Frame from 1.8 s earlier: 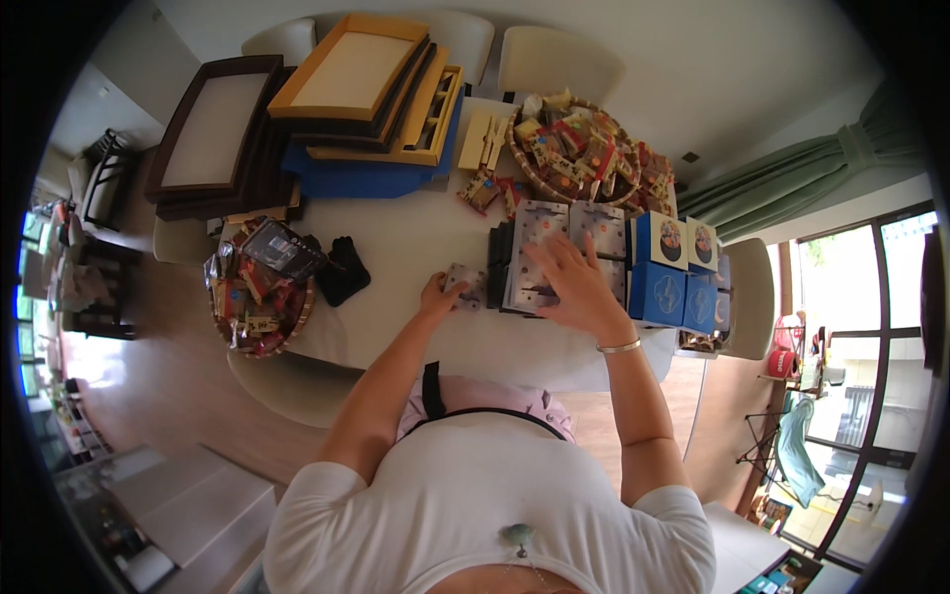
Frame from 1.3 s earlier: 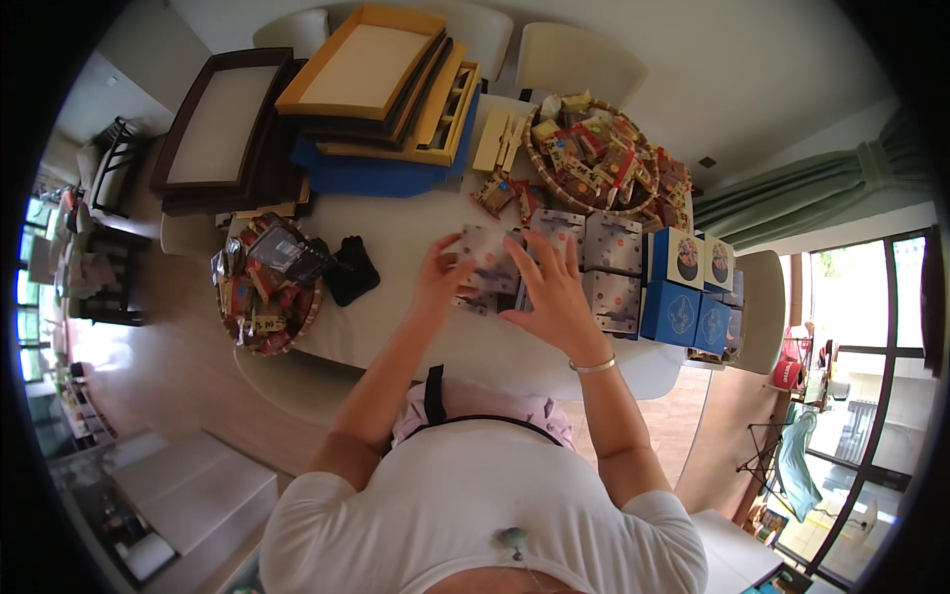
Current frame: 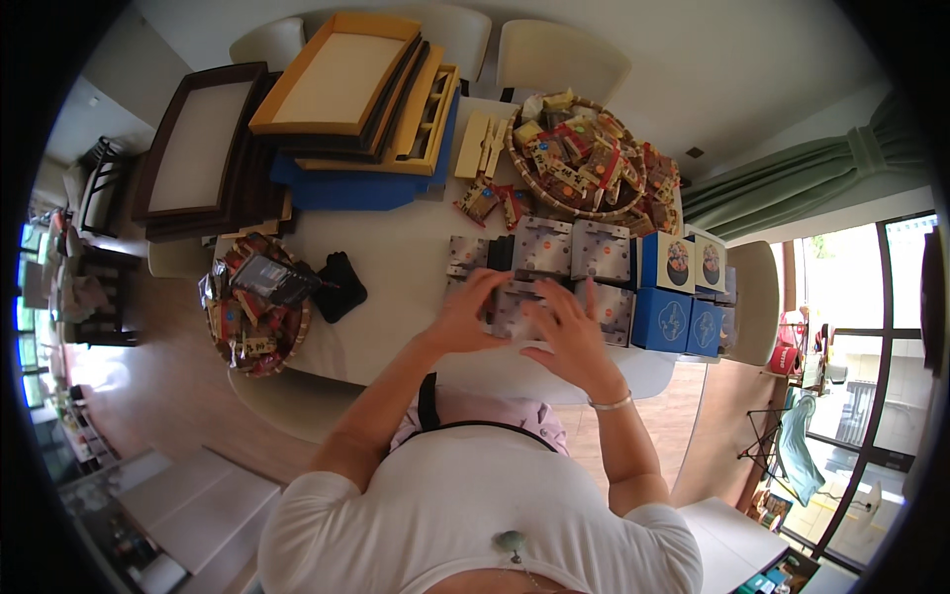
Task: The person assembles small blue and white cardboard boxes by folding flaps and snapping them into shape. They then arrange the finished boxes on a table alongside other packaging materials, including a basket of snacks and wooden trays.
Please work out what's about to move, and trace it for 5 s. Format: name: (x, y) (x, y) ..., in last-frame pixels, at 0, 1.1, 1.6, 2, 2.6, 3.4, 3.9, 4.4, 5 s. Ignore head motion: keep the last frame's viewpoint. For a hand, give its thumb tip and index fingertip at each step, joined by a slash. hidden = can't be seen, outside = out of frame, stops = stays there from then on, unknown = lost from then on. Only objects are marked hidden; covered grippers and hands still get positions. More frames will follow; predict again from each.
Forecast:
small white patterned box: (542, 245) (504, 223) (476, 227) (472, 251) stops
small white patterned box: (607, 312) (607, 312) (595, 308) (597, 312) (493, 334) (464, 304) hidden hidden hidden
small white patterned box: (601, 249) (601, 249) (601, 249) (601, 249) (601, 249) (591, 248) (465, 307) (468, 308) (475, 308)
left hand: (508, 340)/(511, 273) (490, 240)/(500, 206) (462, 252)/(475, 225) (476, 296)/(483, 261) (461, 335)/(459, 305) (448, 310)/(430, 292) (447, 312)/(440, 299) (440, 313)/(443, 306) (462, 331)/(434, 280)
right hand: (529, 350)/(527, 307) (597, 342)/(593, 292) (599, 340)/(593, 291) (602, 339)/(587, 288) (535, 363)/(518, 316) (605, 266)/(593, 210) (482, 326)/(453, 278) (475, 318)/(464, 298) (507, 331)/(502, 320)

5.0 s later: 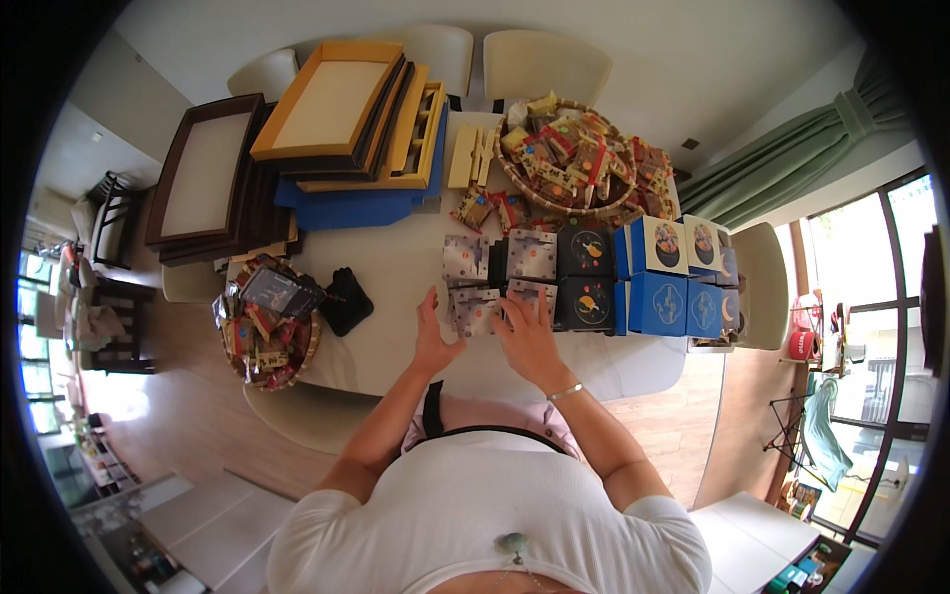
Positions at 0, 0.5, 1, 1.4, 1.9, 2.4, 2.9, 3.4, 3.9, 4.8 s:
left hand: (467, 336)/(435, 288) (475, 330)/(445, 284) (461, 352)/(443, 317) (511, 364)/(515, 341) (532, 378)/(545, 365) (517, 361)/(528, 352) (503, 366)/(512, 358) (368, 361)/(374, 357) (263, 394)/(254, 396) (234, 373)/(235, 366)
right hand: (507, 331)/(501, 320) (489, 386)/(490, 386) (501, 363)/(500, 359) (514, 383)/(513, 378) (525, 383)/(521, 377) (526, 377)/(529, 374) (523, 387)/(526, 383) (489, 377)/(493, 372) (386, 371)/(394, 378) (317, 350)/(315, 320)

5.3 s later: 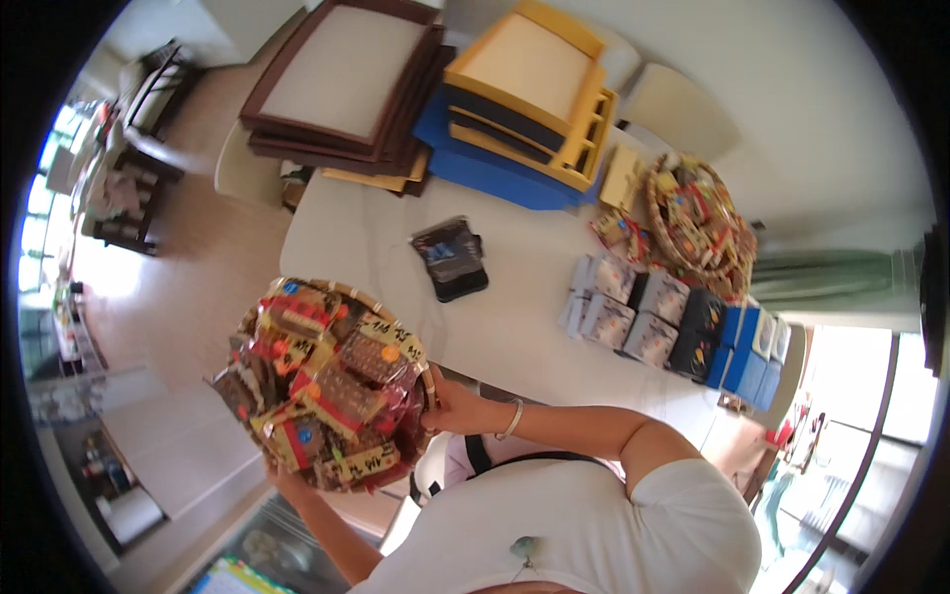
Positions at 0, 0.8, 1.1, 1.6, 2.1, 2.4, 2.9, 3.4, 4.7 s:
woven basket of snack packets: (330, 383) (623, 408) (669, 449) (624, 459) (543, 419) (542, 411) stops
smartphone on black stand: (450, 257) (450, 257) (450, 257) (450, 257) (450, 257) (450, 257) (443, 246) (387, 237) (326, 211)
left hand: (281, 450)/(269, 435) (437, 380)/(432, 347) (569, 385)/(575, 380) (550, 406)/(551, 394) (473, 388)/(470, 375) (469, 384)/(468, 374) (458, 293)/(433, 242) (420, 281)/(392, 235) (431, 430)/(436, 398)
right hand: (425, 420)/(416, 370) (609, 486)/(639, 442) (638, 516)/(656, 495) (602, 520)/(607, 513) (546, 474)/(553, 460) (552, 473)/(557, 460) (564, 472)/(568, 464) (572, 473)/(573, 460) (581, 468)/(581, 454)

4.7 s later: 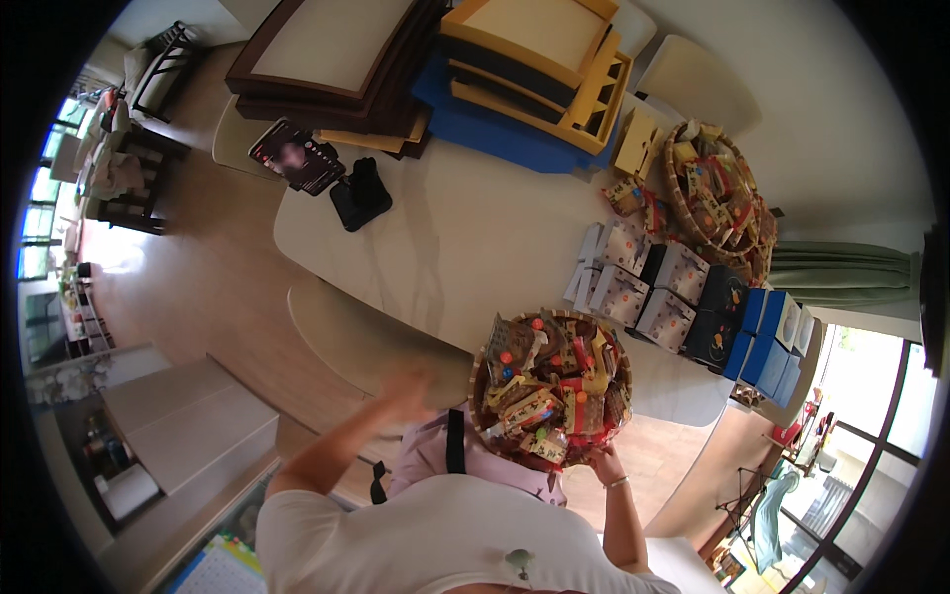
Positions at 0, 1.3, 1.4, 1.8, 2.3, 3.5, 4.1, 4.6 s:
woven basket of snack packets: (551, 389) (468, 295) (468, 275) (478, 235) (468, 238) (468, 250) (474, 256) (468, 237)
left hand: (429, 404)/(435, 370) (409, 370)/(403, 336) (414, 348)/(405, 317) (417, 298)/(395, 268) (435, 315)/(408, 294) (421, 324)/(435, 322) (422, 333)/(419, 328) (442, 300)/(443, 295)
right hand: (586, 451)/(587, 436) (522, 354)/(524, 327) (521, 334)/(526, 305) (520, 299)/(532, 271) (514, 302)/(527, 278) (516, 308)/(520, 293) (525, 304)/(523, 298) (512, 291)/(524, 283)

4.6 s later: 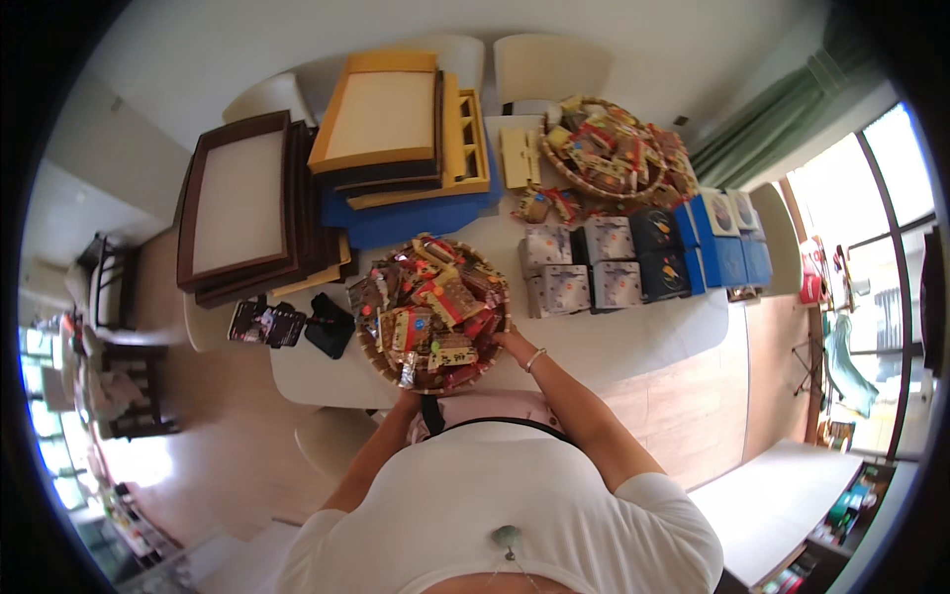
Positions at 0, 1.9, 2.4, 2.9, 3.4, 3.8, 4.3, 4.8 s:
woven basket of snack packets: (432, 313) (376, 337) stops
yellow box tray with white base: (378, 111) (380, 110) (382, 114) (381, 115) (383, 115) (382, 120) (375, 112) (421, 99)
left hand: (438, 375)/(438, 370) (323, 166)/(300, 175) (330, 149)/(330, 159) (321, 146)/(338, 145) (328, 137)/(348, 144) (328, 147)/(340, 146) (328, 141)/(329, 128) (349, 194)/(328, 140)
right hand: (489, 337)/(497, 324) (504, 249)/(508, 223) (439, 130)/(440, 148) (454, 123)/(450, 140) (443, 117)/(421, 136) (439, 127)/(431, 150) (436, 147)/(435, 148) (482, 120)/(488, 104)

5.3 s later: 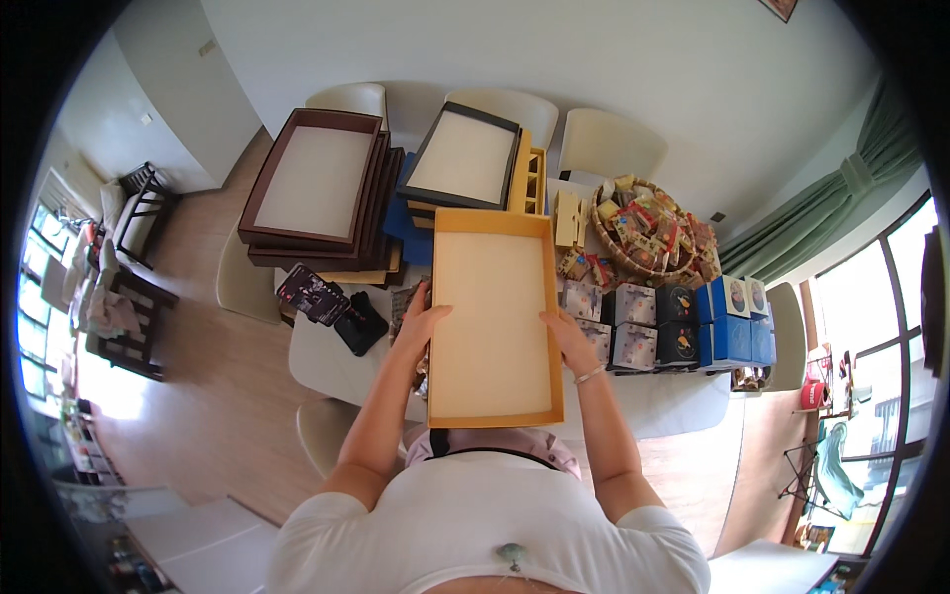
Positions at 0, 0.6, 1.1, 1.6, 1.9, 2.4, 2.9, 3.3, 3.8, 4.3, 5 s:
yellow box tray with white base: (494, 318) (471, 329) (469, 324) (468, 309) stops
black box tray with white base: (463, 156) (463, 156) (463, 156) (463, 156) (463, 156) (466, 135) (466, 142) (446, 131) (448, 126) (471, 156) (468, 159)
gold cardboard divider insert: (521, 169) (521, 169) (521, 169) (521, 169) (530, 177) (525, 174) (523, 175) (529, 166) (557, 163) (600, 167) (601, 274)
left hand: (447, 305)/(433, 280) (427, 311)/(405, 286) (420, 308)/(408, 283) (415, 217)/(411, 192) (410, 169)/(403, 172) (407, 184)/(409, 202) (411, 199)/(413, 206) (409, 195)/(414, 199) (410, 188)/(418, 194) (433, 197)/(434, 201) (464, 215)/(442, 188)
right hand: (541, 314)/(534, 312) (522, 310)/(531, 322) (512, 291)/(522, 290) (523, 234)/(521, 243) (532, 223)/(529, 224) (517, 223)/(526, 234) (518, 221)/(523, 225) (525, 200)/(531, 197) (580, 185)/(587, 189) (643, 174)/(651, 181) (701, 320)/(706, 314)

